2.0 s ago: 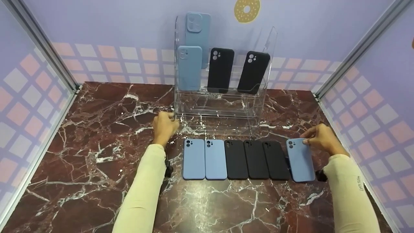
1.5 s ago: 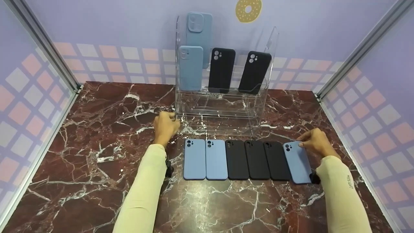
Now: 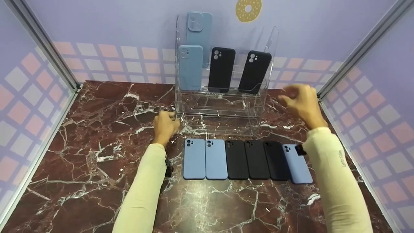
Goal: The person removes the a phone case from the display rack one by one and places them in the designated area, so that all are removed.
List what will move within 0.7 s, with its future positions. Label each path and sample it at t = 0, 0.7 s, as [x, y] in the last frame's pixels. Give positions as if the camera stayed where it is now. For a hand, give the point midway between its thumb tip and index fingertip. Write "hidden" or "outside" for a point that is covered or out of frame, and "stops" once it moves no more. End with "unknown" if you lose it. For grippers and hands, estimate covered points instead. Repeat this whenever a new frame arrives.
right hand: [279, 93] [262, 61]

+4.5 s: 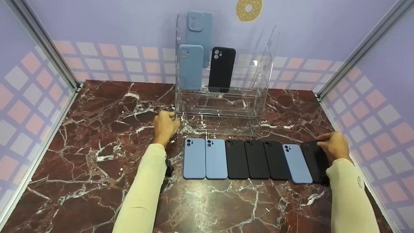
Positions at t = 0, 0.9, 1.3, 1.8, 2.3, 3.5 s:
left hand: [175, 113] [175, 114] [175, 114] [175, 114] [177, 115] [216, 54]
right hand: [315, 138] [299, 128] [273, 122] [253, 118] [255, 122] [255, 123]

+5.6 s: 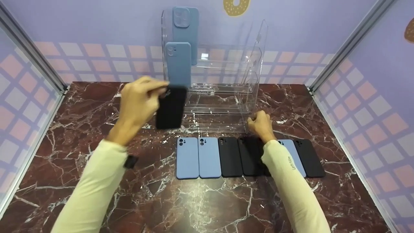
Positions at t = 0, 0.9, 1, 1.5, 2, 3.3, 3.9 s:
black phone case: [171, 107] [157, 155] [159, 156] [163, 157] stops
left hand: [162, 85] [150, 129] [152, 130] [157, 132] [159, 132] [154, 51] [175, 49]

